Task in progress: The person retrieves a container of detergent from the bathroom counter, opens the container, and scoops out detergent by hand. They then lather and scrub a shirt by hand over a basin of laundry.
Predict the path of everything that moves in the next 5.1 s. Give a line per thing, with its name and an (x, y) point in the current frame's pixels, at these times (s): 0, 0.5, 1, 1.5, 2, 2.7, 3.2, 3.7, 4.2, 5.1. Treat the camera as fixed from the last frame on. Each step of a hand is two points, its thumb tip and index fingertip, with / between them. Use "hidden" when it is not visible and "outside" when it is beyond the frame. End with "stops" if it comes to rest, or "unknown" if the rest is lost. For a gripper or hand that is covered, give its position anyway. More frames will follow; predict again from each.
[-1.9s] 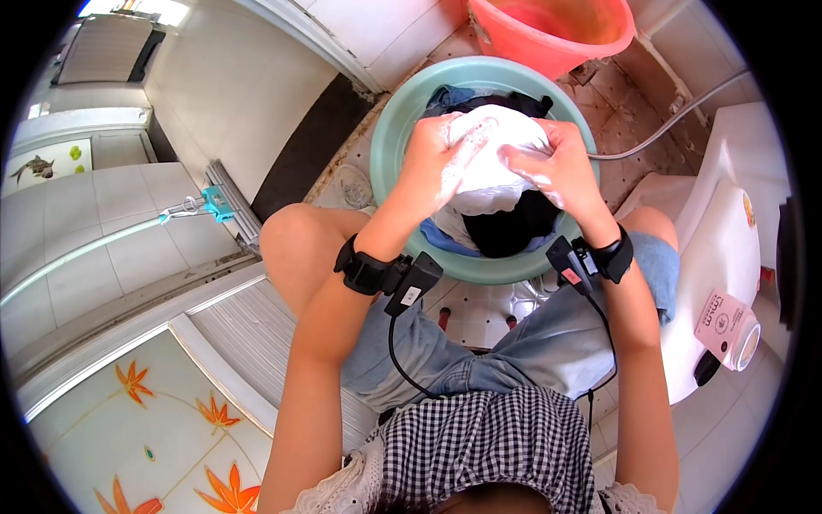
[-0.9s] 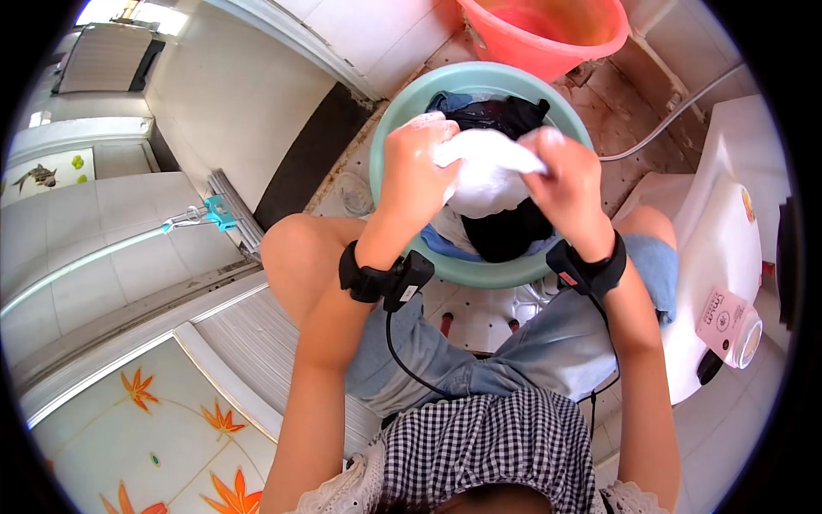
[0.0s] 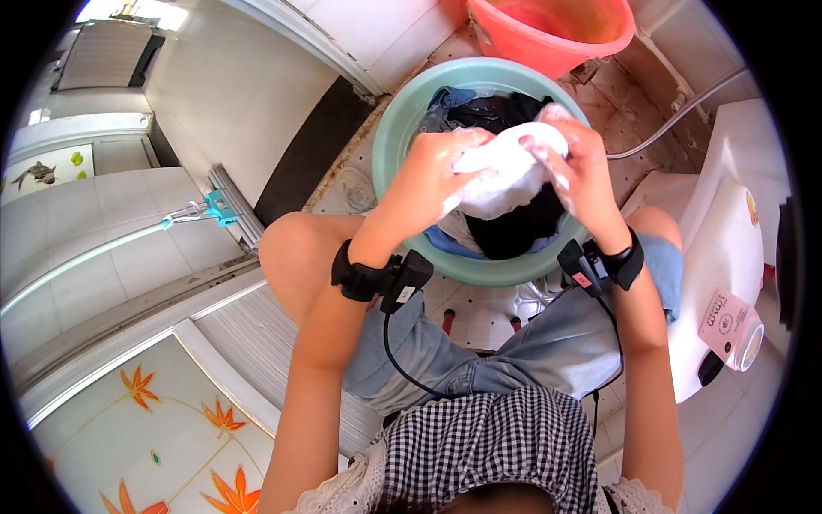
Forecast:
white soapy garment: (505, 170) (505, 181) (495, 188) (491, 163) (478, 181) (480, 186) (480, 183) (492, 189) (500, 177) (471, 156)
left hand: (491, 168)/(493, 140) (493, 142)/(514, 153) (490, 145)/(509, 143) (483, 134)/(491, 127) (463, 131)/(487, 140) (477, 142)/(500, 141) (479, 147)/(503, 144) (492, 146)/(513, 153) (502, 150)/(515, 154) (456, 126)/(464, 115)
right hand: (528, 146)/(527, 141) (494, 114)/(511, 138) (483, 138)/(511, 152) (510, 144)/(499, 135) (456, 149)/(483, 163) (470, 143)/(490, 164) (467, 153)/(490, 169) (488, 120)/(505, 147) (497, 107)/(514, 128) (509, 151)/(514, 135)

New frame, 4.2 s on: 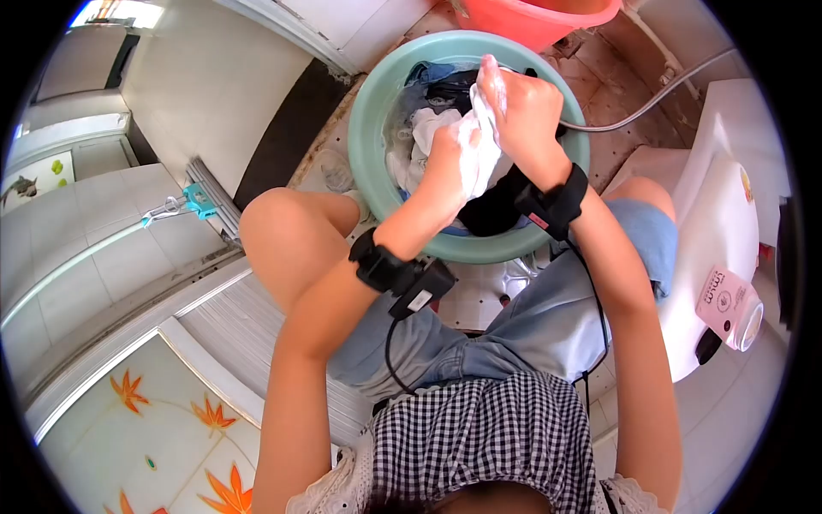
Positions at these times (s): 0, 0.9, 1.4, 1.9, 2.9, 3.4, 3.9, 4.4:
white soapy garment: (480, 148) (447, 126) (440, 126) (429, 122) (467, 156) (454, 140) (469, 145) (472, 148)
left hand: (481, 119)/(496, 124) (428, 94)/(437, 83) (423, 97)/(450, 82) (383, 74)/(428, 73) (467, 107)/(485, 123) (450, 96)/(463, 98) (465, 101)/(472, 114) (471, 102)/(483, 93)
right hand: (474, 73)/(493, 96) (489, 120)/(494, 103) (474, 92)/(458, 103) (468, 91)/(433, 109) (469, 101)/(482, 143) (444, 104)/(466, 129) (465, 83)/(483, 115) (462, 94)/(475, 115)

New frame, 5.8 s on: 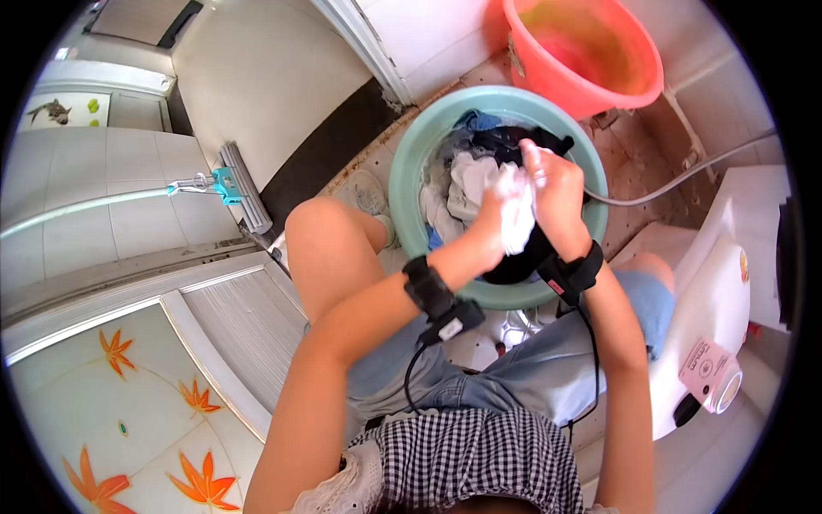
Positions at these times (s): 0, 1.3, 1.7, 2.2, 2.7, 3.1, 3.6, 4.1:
white soapy garment: (516, 209) (499, 204) (512, 216) (510, 202) (510, 197) (521, 179) (517, 171) (517, 204)
left hand: (515, 162)/(529, 167) (513, 174)/(528, 173) (518, 172)/(527, 181) (514, 166)/(526, 177) (522, 163)/(539, 171) (534, 157)/(526, 143) (521, 163)/(523, 142) (512, 157)/(526, 163)
right hand: (521, 152)/(524, 166) (485, 184)/(504, 200) (517, 169)/(528, 190) (507, 175)/(514, 189) (511, 174)/(516, 181) (550, 154)/(544, 181) (555, 154)/(552, 167) (526, 166)/(532, 180)

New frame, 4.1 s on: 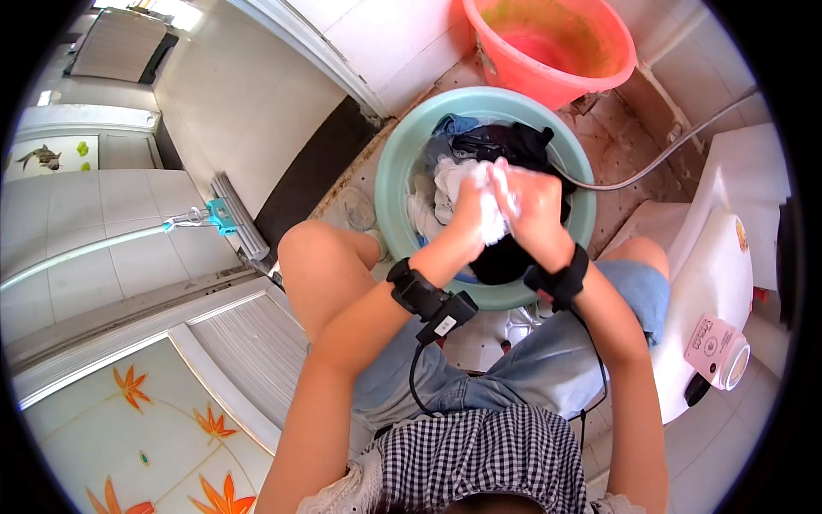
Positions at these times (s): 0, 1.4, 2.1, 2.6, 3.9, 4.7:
left hand: (483, 161)/(498, 165) (490, 166)/(494, 178) (484, 181)/(501, 190) (501, 175)/(511, 182) (482, 176)/(502, 187) (490, 194)/(492, 161)
right hand: (495, 171)/(504, 182) (474, 191)/(490, 204) (486, 168)/(496, 188) (494, 155)/(507, 181) (483, 165)/(497, 188) (518, 175)/(501, 177)

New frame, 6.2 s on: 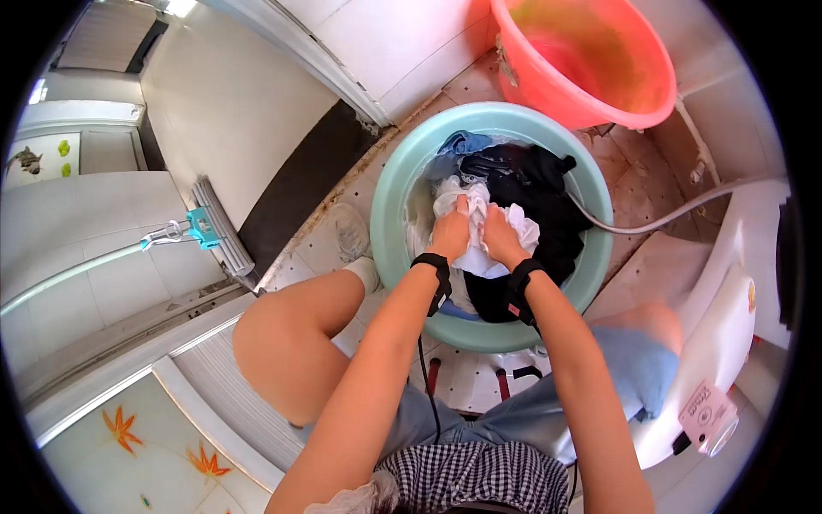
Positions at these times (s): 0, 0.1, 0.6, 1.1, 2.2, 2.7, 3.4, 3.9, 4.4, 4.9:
white soapy garment: (484, 231) (482, 229) (475, 229) (503, 224) (498, 261) (507, 292) (510, 277) (500, 289) (534, 275) (527, 275)
left hand: (462, 222)/(463, 197) (461, 215)/(459, 191) (453, 204)/(454, 197) (504, 194)/(513, 189) (499, 217)/(500, 212) (517, 215)/(521, 242) (493, 208)/(505, 239) (520, 219)/(534, 239) (535, 240)/(547, 259) (525, 223)/(531, 243)
right hand: (481, 226)/(487, 209) (478, 215)/(486, 202) (480, 206)/(486, 204) (528, 174)/(533, 172) (557, 227)/(496, 226) (507, 260)/(510, 272) (548, 218)/(543, 266) (485, 299)/(499, 295) (551, 193)/(555, 235) (552, 215)/(541, 265)

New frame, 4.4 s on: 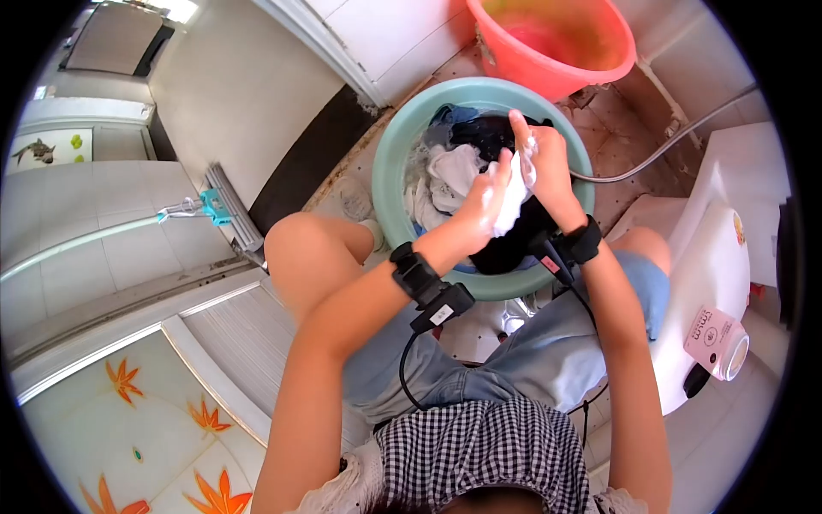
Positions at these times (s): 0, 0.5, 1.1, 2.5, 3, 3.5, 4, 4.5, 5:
white soapy garment: (511, 190) (497, 172) (506, 190) (495, 192) (490, 199) (500, 181) (502, 173) (501, 169) (495, 192)
left hand: (507, 159)/(523, 183) (488, 128)/(499, 151) (500, 152)/(510, 164) (493, 144)/(505, 159) (491, 149)/(511, 156) (498, 136)/(508, 148) (507, 175)/(508, 151) (501, 124)/(497, 144) (485, 142)/(504, 152)
right hand: (512, 116)/(524, 156) (506, 118)/(508, 162) (497, 131)/(506, 149) (483, 147)/(498, 160) (475, 153)/(483, 157) (507, 113)/(521, 147) (530, 125)/(524, 157) (511, 142)/(505, 155) (483, 162)/(497, 174)

